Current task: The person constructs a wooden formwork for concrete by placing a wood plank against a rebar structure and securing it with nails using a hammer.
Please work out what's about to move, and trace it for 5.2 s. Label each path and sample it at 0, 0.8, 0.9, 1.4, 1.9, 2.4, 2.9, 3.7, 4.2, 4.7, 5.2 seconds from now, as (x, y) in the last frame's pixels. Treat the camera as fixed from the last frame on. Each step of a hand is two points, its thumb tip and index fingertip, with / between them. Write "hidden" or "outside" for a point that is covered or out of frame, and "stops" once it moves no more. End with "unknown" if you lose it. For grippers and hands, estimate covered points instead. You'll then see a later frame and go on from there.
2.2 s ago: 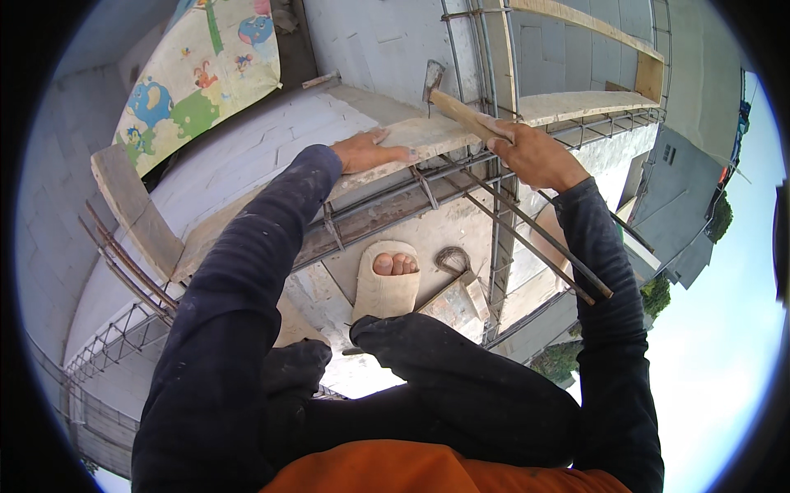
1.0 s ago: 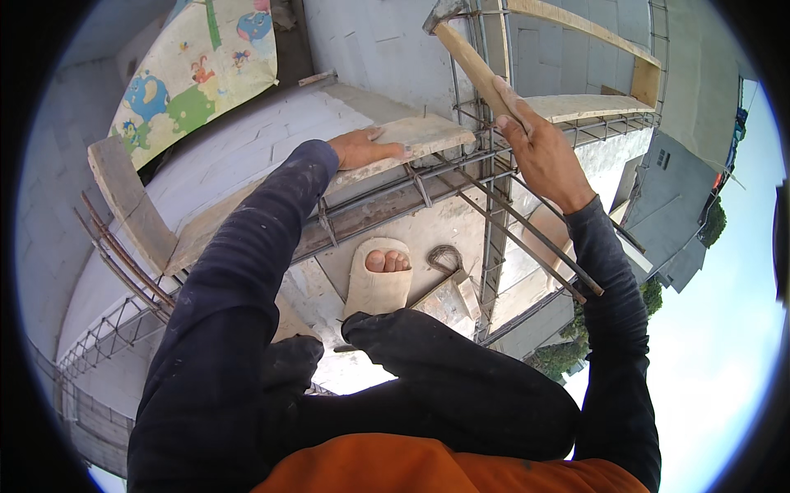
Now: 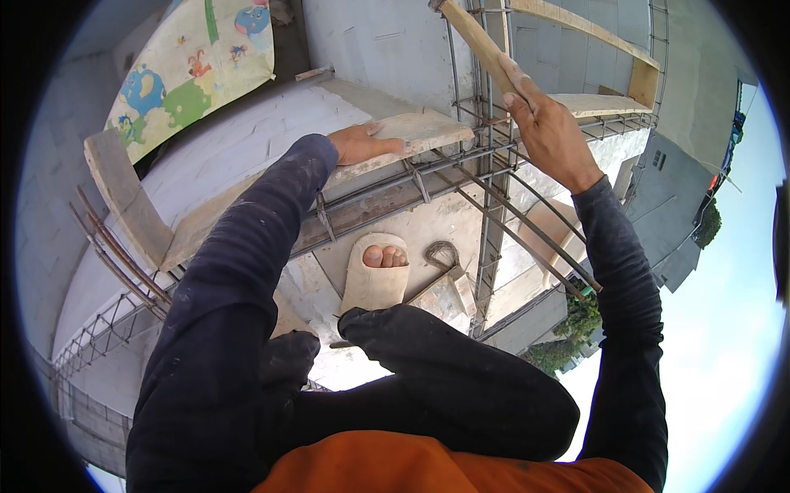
hatchet-style hammer with wooden handle: (475, 39) (447, 104) (450, 68) (450, 52) (460, 43) (454, 31) (322, 205) (369, 256) (365, 242) (346, 274) (343, 275)
left hand: (403, 149)/(371, 125) (405, 148)/(373, 125) (404, 148)/(374, 126) (405, 149)/(375, 126) (408, 147)/(375, 125) (334, 193)/(321, 168) (147, 316)/(147, 316) (123, 112)/(115, 95) (119, 115)/(119, 104) (113, 129)/(112, 115) (110, 138)/(100, 117)
right hand: (506, 102)/(508, 70) (480, 121)/(480, 100) (493, 105)/(489, 81) (490, 88)/(488, 64) (484, 91)/(483, 66) (516, 66)/(506, 26) (416, 299)/(404, 220) (416, 296)/(418, 260) (408, 289)/(414, 260) (401, 299)/(406, 274) (400, 297)/(400, 264)

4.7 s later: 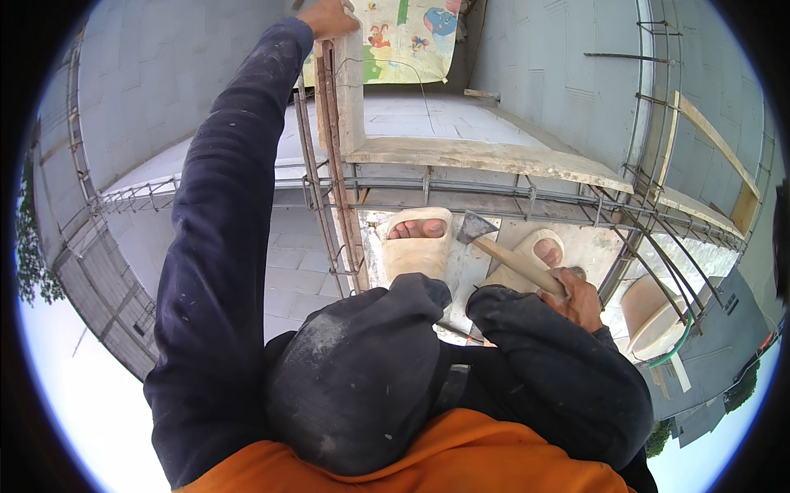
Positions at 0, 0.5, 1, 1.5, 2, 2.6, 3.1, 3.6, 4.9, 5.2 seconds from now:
hatchet-style hammer with wooden handle: (506, 256) (500, 257) (498, 255) (502, 251) (506, 252) (505, 252) (502, 249) (500, 249) (523, 277) (562, 311)
left hand: (352, 25)/(349, 15) (349, 28)/(341, 7) (350, 25)/(344, 5) (337, 41)/(341, 8) (345, 39)/(344, 3) (460, 114)/(462, 106) (418, 140)/(400, 142) (417, 138)/(393, 141) (410, 140)/(397, 140) (393, 131)/(390, 130)
right hand: (544, 295)/(555, 276) (538, 296)/(547, 270) (532, 292)/(545, 264) (537, 284)/(546, 255) (544, 283)/(547, 257) (537, 280)/(543, 255) (537, 280)/(543, 256) (536, 280)/(542, 255) (546, 308)/(558, 297) (548, 340)/(543, 349)

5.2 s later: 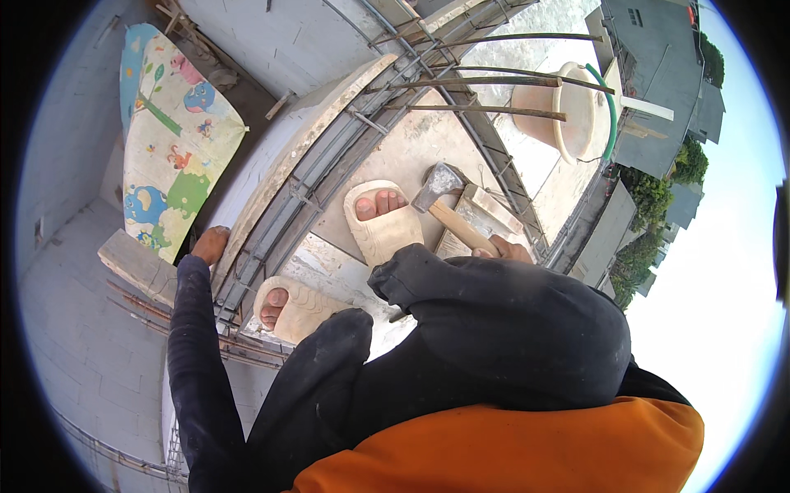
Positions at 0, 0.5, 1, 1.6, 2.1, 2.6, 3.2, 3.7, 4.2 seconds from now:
hatchet-style hammer with wooden handle: (456, 222) (438, 220) (438, 220) (438, 220) (438, 220) (438, 220) (458, 214) (334, 156) (197, 224)
metal nail: hidden hidden hidden hidden (338, 190) (180, 197) (209, 241) stops
left hand: (226, 238)/(226, 238) (220, 237)/(219, 241) (223, 249)/(216, 256) (212, 256)/(209, 258) (298, 200)/(306, 159) (189, 206)/(190, 210) (215, 245)/(217, 250) stops
right hand: (473, 255)/(486, 256) (514, 189)/(515, 188) (540, 114)/(540, 112) (551, 108)/(550, 104) (382, 162)/(388, 141) (421, 193)/(421, 190) (479, 251)/(486, 244) (407, 199)/(390, 163) (218, 233)/(210, 208)

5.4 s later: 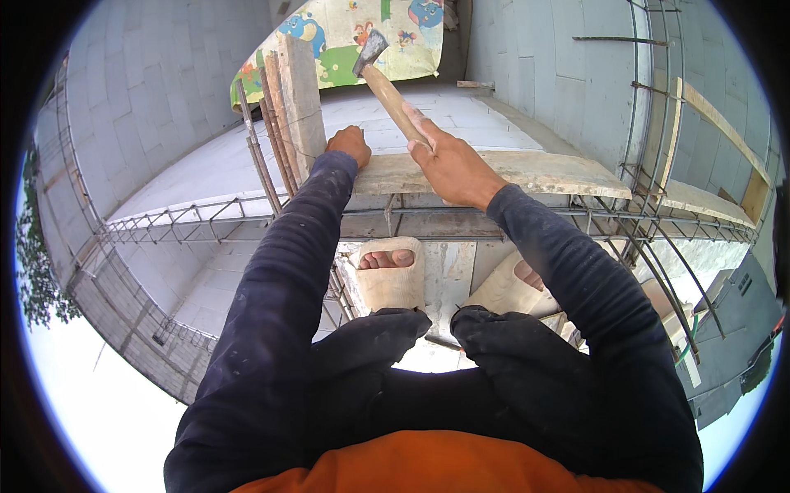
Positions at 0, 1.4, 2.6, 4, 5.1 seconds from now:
hatchet-style hammer with wooden handle: (390, 99) (402, 140) (412, 119) (361, 126) (419, 137)
metal nail: (362, 131) (362, 135) (361, 151) stops
left hand: (359, 146)/(353, 145) (364, 145)/(356, 141) (372, 189)/(373, 189) (383, 189)/(384, 188) (365, 196)/(367, 192)
right hand: (415, 155)/(410, 119) (430, 165)/(422, 131) (452, 149)/(467, 131) (409, 140)/(425, 117) (434, 127)/(458, 145)

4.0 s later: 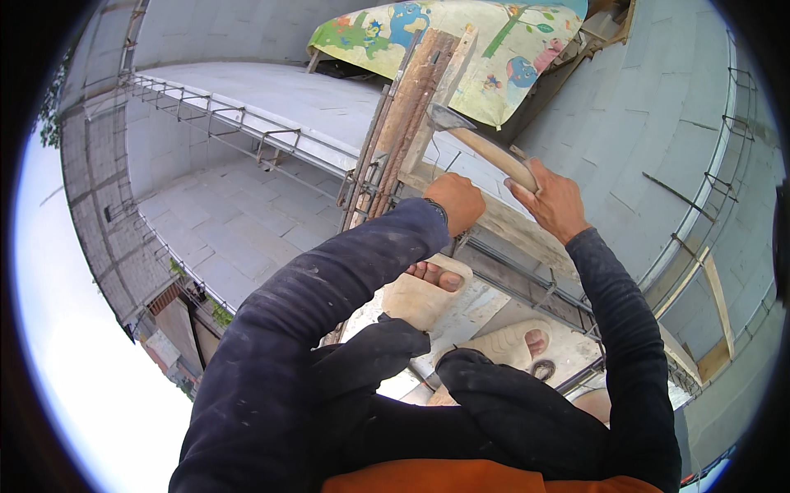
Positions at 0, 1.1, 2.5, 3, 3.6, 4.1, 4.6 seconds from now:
hatchet-style hammer with wooden handle: (484, 148) (506, 185) (533, 127) (490, 172) (507, 132) (536, 116) (484, 178)
left hand: (458, 210)/(457, 209) (441, 206)/(444, 204) stops
right hand: (511, 185)/(529, 173) (524, 184)/(527, 209) (529, 168)/(537, 176) (521, 175)/(531, 180) (522, 168)/(525, 181) (525, 161)/(526, 180) (507, 187)/(519, 194)

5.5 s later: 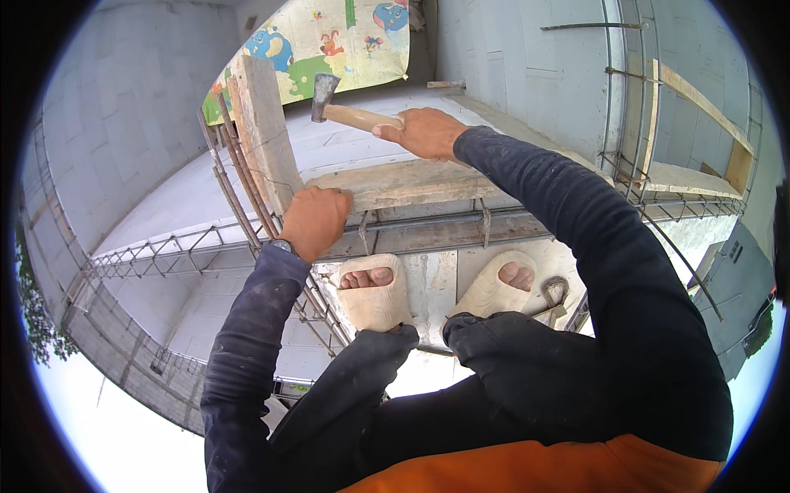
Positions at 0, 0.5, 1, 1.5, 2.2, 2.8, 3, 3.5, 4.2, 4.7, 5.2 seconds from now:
hatchet-style hammer with wooden handle: (353, 117) (363, 162) (370, 118) (399, 170) (319, 106) (277, 39) (249, 50) (300, 101) (340, 199) (322, 194) (340, 163)
left hand: (335, 213)/(336, 205) (335, 213)/(337, 207) (182, 204)/(175, 181) (221, 123)/(216, 119) (255, 96)/(269, 99) (265, 101)/(275, 101) (258, 112)/(262, 108) (253, 108)/(268, 110) (256, 111)/(268, 107) (264, 108)/(269, 105) (250, 113)/(259, 105)
right hand: (377, 129)/(411, 142) (381, 162)/(425, 165) (392, 138)/(419, 134) (447, 225)/(468, 175) (328, 161)/(362, 147) (278, 44)/(311, 40) (264, 50)/(302, 50) (336, 146)/(356, 99) (351, 218)/(382, 188) (343, 204)/(377, 175) (353, 188)/(388, 163)

